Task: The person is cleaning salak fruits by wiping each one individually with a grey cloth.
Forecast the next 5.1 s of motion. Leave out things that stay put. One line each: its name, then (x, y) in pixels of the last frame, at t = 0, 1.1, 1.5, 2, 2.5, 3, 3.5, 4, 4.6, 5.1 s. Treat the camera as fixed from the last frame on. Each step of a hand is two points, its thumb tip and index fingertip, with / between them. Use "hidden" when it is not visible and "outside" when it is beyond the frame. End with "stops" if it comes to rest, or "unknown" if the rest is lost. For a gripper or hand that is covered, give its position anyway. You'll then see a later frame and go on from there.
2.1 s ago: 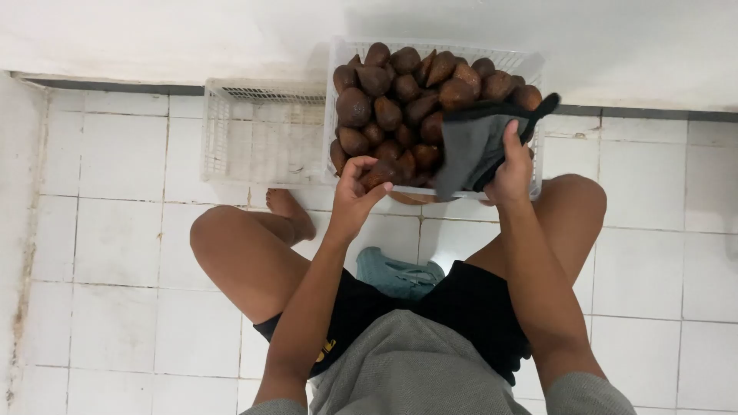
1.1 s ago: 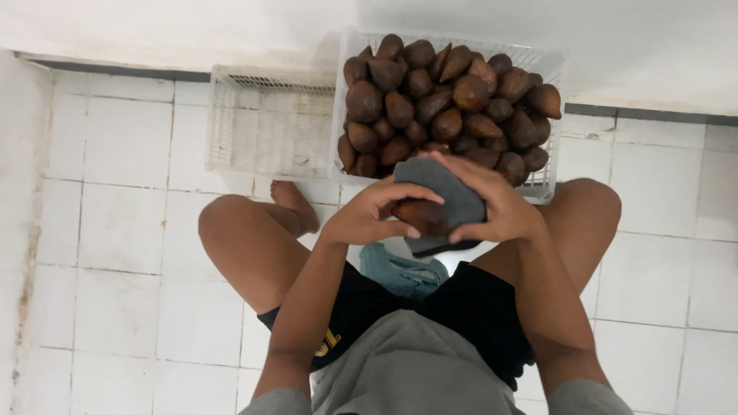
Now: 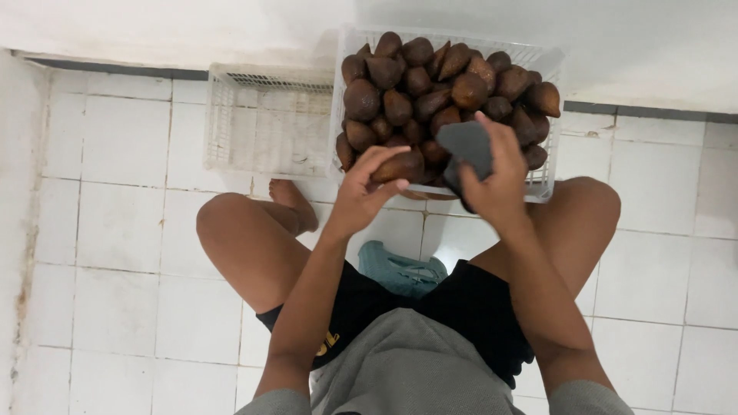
grey cloth: (465, 150) (428, 158) (444, 158) (428, 168) (445, 165) (447, 155) (429, 172) (447, 153) (429, 169) (443, 153)
left hand: (408, 184)/(406, 148) (389, 157)/(402, 134) (383, 156)/(399, 138) (379, 159)/(398, 138) (378, 154)/(405, 146) (374, 162)/(400, 149) (371, 149)/(408, 163) (379, 161)/(404, 182) (401, 173)/(402, 140) (405, 174)/(405, 141)
right hand: (465, 157)/(478, 112) (442, 163)/(439, 130) (454, 149)/(456, 119) (448, 177)/(439, 153) (454, 145)/(457, 113) (458, 154)/(443, 140) (440, 168)/(417, 157) (456, 147)/(437, 132) (423, 170)/(420, 147) (446, 142)/(435, 136)

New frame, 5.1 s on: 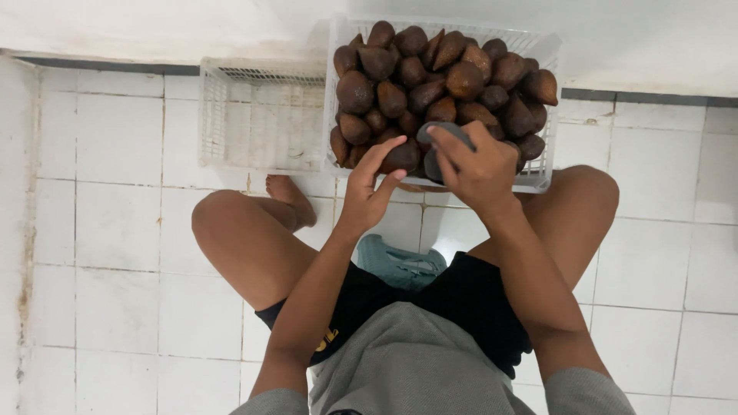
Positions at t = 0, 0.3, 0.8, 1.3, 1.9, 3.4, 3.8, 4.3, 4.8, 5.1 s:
grey cloth: (441, 146) (426, 170) (439, 164) (417, 182) (418, 165) (414, 169) (409, 172) (427, 144) (455, 150) (445, 161)
brown salak fruit: (400, 158) (395, 159) (399, 158) (373, 144) (379, 147) (395, 148) (403, 146) (392, 155) (392, 148) (378, 144)
left hand: (401, 168)/(401, 135) (404, 169)/(405, 140) (400, 169)/(395, 130) (372, 149)/(366, 124) (376, 148)/(371, 121) (396, 168)/(368, 148) (398, 170)/(377, 138) (391, 174)/(372, 147) (386, 162)/(370, 131) (375, 150)/(365, 134)
right hand: (443, 135)/(432, 129) (431, 165)/(417, 156) (446, 148)/(438, 136) (416, 176)/(410, 176) (422, 165)/(407, 153) (417, 163)/(405, 153) (415, 169)/(402, 158) (430, 138)/(421, 127) (462, 126)/(459, 109) (448, 136)/(446, 118)

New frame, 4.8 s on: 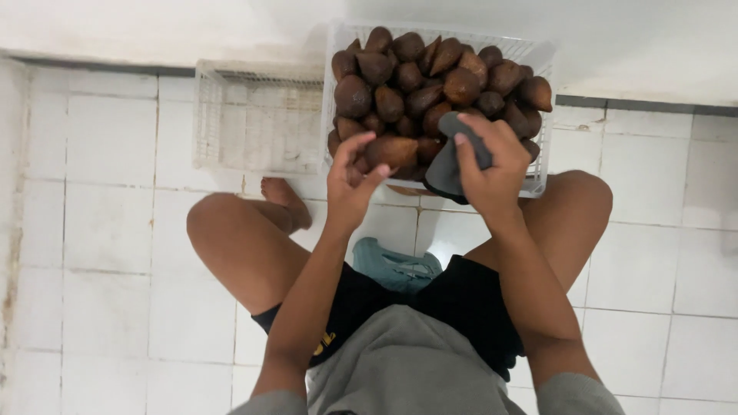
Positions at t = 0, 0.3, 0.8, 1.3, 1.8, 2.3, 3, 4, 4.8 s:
grey cloth: (453, 156) (444, 166) (420, 160) (412, 162) (446, 164) (407, 179) (384, 192) (411, 187) (435, 159)
brown salak fruit: (391, 152) (377, 148) (383, 153) (395, 165) (401, 161) (380, 153) (375, 160) (386, 185) (384, 180)
left hand: (385, 166)/(369, 135) (374, 154)/(364, 138) (371, 151)/(372, 141) (389, 162)/(388, 145) (397, 169)/(397, 149) (371, 155)/(375, 144) (356, 155)/(387, 150) (368, 160)/(399, 177) (377, 166)/(398, 161)
right hand: (461, 132)/(458, 115) (446, 141)/(445, 124) (428, 155)/(422, 137) (417, 151)/(415, 138) (447, 139)/(438, 126) (406, 171)/(394, 168) (385, 189)/(370, 182) (417, 178)/(409, 168) (439, 139)/(432, 126)

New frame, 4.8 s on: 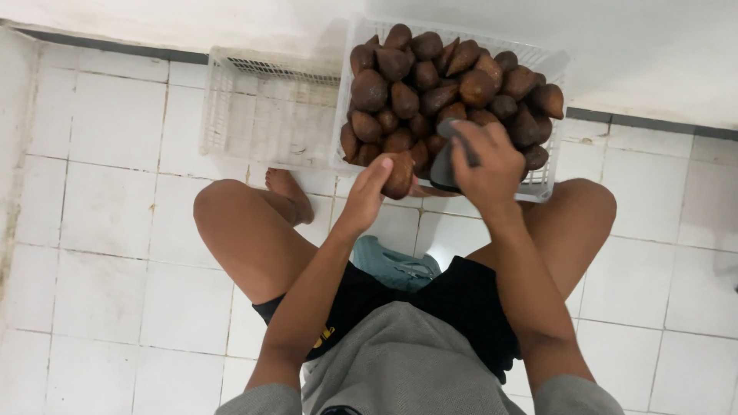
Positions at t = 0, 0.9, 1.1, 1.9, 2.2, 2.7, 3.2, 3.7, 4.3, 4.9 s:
grey cloth: (450, 156) (478, 158) (459, 167) (403, 189) (436, 165) (419, 187) (415, 177) (414, 177) (417, 164) (444, 154)
brown salak fruit: (397, 174) (376, 153) (381, 153) (393, 161) (387, 161) (394, 153) (394, 171) (393, 168) (394, 161) (403, 163)
left hand: (391, 160)/(411, 156) (374, 148)/(373, 134) (379, 151)/(375, 135) (380, 155)/(380, 156) (375, 152)/(378, 146) (397, 170)/(388, 131) (388, 163)/(404, 144) (390, 170)/(394, 156) (388, 160)/(397, 145) (396, 167)/(403, 147)
right hand: (455, 136)/(450, 123) (493, 131)/(492, 117) (468, 142)/(466, 128) (407, 193)/(393, 179) (445, 143)/(441, 126) (418, 182)/(415, 163) (421, 176)/(410, 161) (426, 168)/(414, 154) (421, 157)/(415, 142) (457, 132)/(450, 121)

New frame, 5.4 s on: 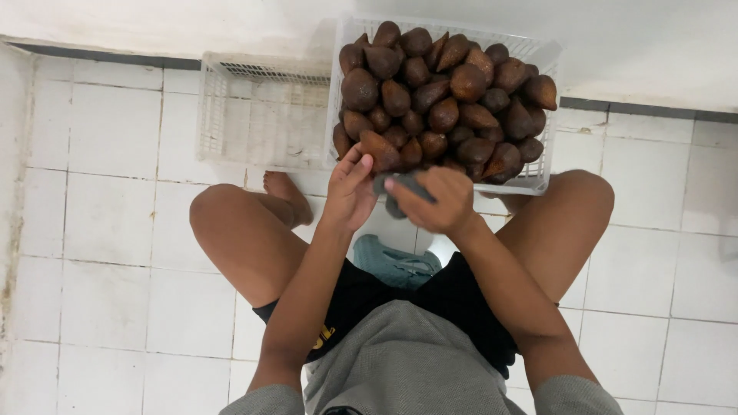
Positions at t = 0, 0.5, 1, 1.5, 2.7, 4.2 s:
grey cloth: (399, 191) (398, 188) (433, 173) (415, 184) (402, 200) (451, 167)
brown salak fruit: (379, 151) (381, 156) (385, 160) (381, 159) (387, 164) (369, 178)
left hand: (369, 158)/(375, 144) (370, 158)/(372, 137) (385, 170)/(372, 138) (385, 171)/(368, 148) (379, 173)/(385, 132) (361, 158)/(379, 148)
right hand: (402, 190)/(389, 185) (403, 182)/(381, 174) (437, 147)/(436, 132) (418, 184)/(411, 168) (407, 204)/(393, 192) (459, 149)/(465, 127)

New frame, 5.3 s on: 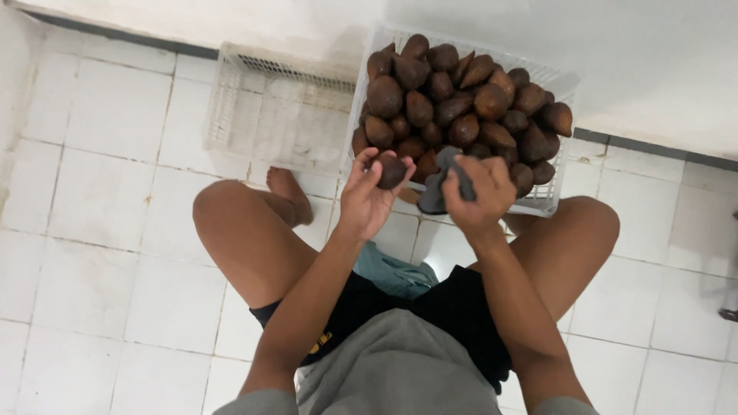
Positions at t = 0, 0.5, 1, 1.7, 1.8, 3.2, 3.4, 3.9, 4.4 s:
grey cloth: (444, 180) (450, 177) (456, 176) (425, 186) (416, 183) (392, 160) (395, 156) (405, 146) (459, 214)
brown salak fruit: (390, 172) (413, 177) (419, 172) (287, 218) hidden (424, 107) (419, 109) (479, 87) (479, 87)
left hand: (376, 165)/(375, 154) (379, 164)/(380, 159) (388, 168)/(382, 160) (362, 171)/(352, 145) (356, 167)/(348, 143) (406, 162)/(384, 144) (441, 157)/(417, 133) (415, 153)/(381, 126) (376, 115)/(363, 133)
right hand: (451, 168)/(456, 158) (463, 162)/(455, 152) (466, 163)/(466, 152) (427, 166)/(426, 151) (411, 172)/(413, 153) (389, 135)/(404, 139) (392, 140)/(400, 143) (404, 136)/(416, 133) (458, 204)/(481, 175)

